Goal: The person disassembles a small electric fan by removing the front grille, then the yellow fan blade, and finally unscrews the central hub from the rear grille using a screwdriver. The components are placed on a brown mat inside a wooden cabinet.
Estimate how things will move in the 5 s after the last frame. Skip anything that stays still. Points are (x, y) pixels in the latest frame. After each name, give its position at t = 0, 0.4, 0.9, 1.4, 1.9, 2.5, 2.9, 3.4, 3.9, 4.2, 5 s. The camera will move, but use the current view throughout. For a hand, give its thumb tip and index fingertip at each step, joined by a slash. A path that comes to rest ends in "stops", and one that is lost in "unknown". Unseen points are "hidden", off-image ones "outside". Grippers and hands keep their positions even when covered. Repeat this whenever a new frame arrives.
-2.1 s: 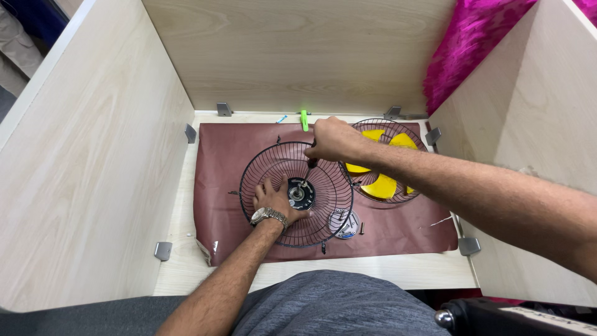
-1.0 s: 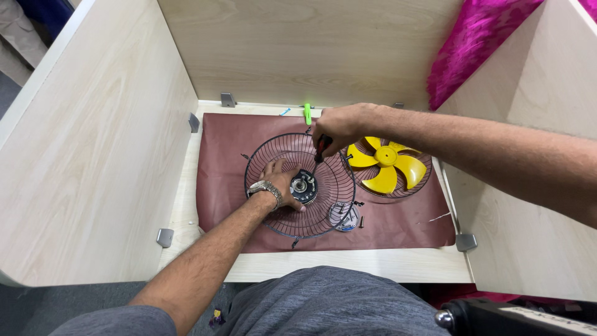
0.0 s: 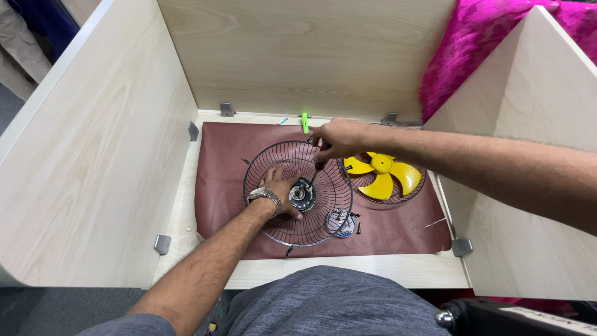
right hand: (317, 159)/(317, 143) (317, 165)/(322, 160) (324, 165)/(336, 158) (326, 177)/(333, 166) (313, 150)/(331, 156) (324, 174)/(324, 163) (319, 161)/(330, 156) (321, 168)/(313, 159) (327, 165)/(317, 157) (317, 149)/(323, 145) (332, 169)/(323, 166)

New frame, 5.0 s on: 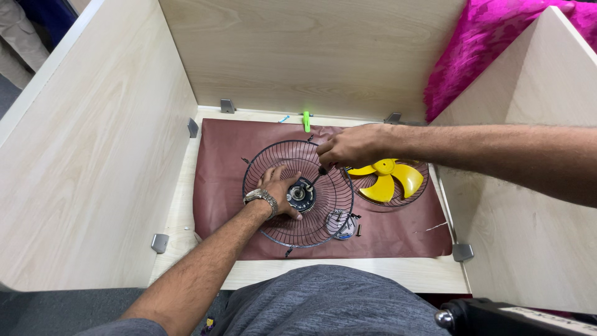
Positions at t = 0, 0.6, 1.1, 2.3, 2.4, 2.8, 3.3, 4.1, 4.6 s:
right hand: (333, 169)/(324, 167) (331, 174)/(324, 172) (323, 172)/(317, 169) (316, 156)/(314, 145) (316, 154)/(308, 144) (316, 151)/(315, 139) (314, 147)/(326, 135) (311, 158)/(308, 147) (316, 146)/(314, 133)

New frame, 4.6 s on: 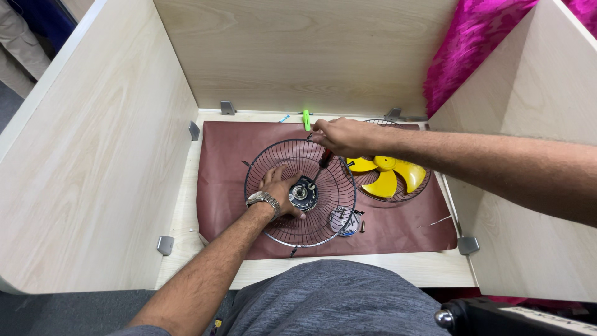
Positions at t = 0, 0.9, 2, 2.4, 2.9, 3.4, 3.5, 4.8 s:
right hand: (315, 145)/(312, 132) (311, 148)/(318, 136) (313, 153)/(298, 136) (313, 146)/(309, 134) (313, 157)/(297, 147) (315, 167)/(296, 148) (311, 152)/(304, 136) (310, 143)/(320, 134)

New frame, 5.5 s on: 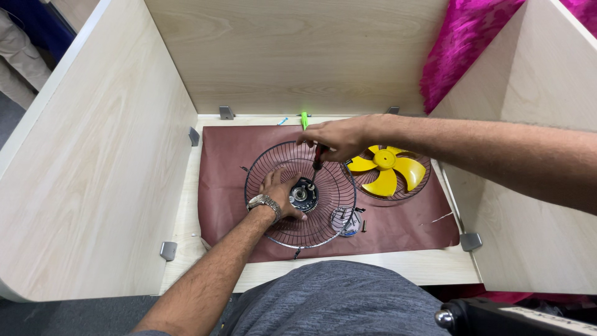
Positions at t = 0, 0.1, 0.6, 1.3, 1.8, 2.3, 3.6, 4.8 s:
right hand: (320, 154)/(298, 142) (312, 149)/(304, 138) (318, 149)/(299, 136) (307, 149)/(300, 132) (316, 157)/(297, 135) (312, 152)/(297, 128) (311, 164)/(297, 141) (312, 160)/(287, 127)

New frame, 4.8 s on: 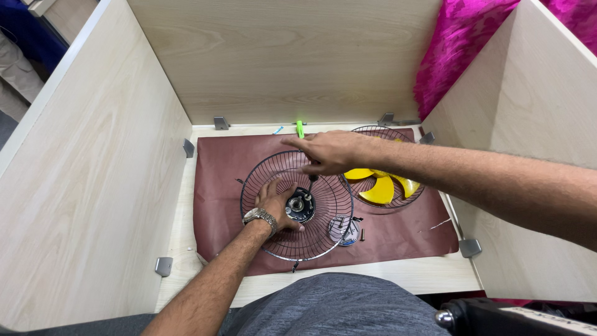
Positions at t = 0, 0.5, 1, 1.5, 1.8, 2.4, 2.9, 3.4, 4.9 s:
screwdriver with red and black handle: (313, 175) (316, 175) (312, 173) (313, 171) (311, 174) (312, 172) (310, 173) (311, 171) (359, 158)
left hand: (302, 236)/(295, 186) (302, 235)/(296, 185) (306, 205)/(304, 195) (308, 201)/(305, 194) (308, 200)/(304, 195) (308, 200)/(305, 193) (308, 200)/(304, 193) (308, 200)/(305, 192) (308, 195)/(305, 192)
right hand: (307, 171)/(281, 139) (314, 167)/(284, 143) (302, 172)/(287, 134) (309, 150)/(307, 144) (304, 157)/(300, 134) (310, 163)/(310, 144) (303, 160)/(301, 150) (305, 162)/(302, 141) (388, 164)/(383, 150)

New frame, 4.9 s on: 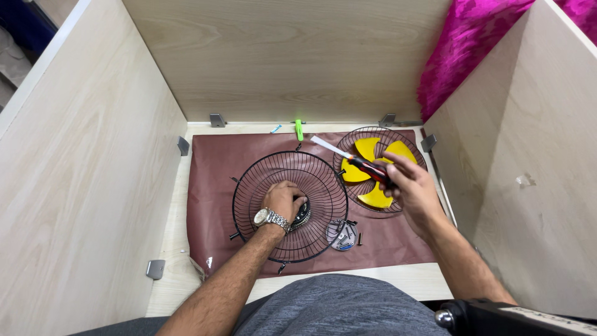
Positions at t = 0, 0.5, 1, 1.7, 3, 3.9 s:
screwdriver with red and black handle: (357, 162) (383, 236) (348, 216) (347, 214) (356, 212) (356, 214)
right hand: (388, 169)/(383, 155) (377, 242)/(377, 242) (331, 225)/(337, 223) (334, 219)/(339, 226) (343, 219)/(348, 221) (343, 218)/(347, 220)

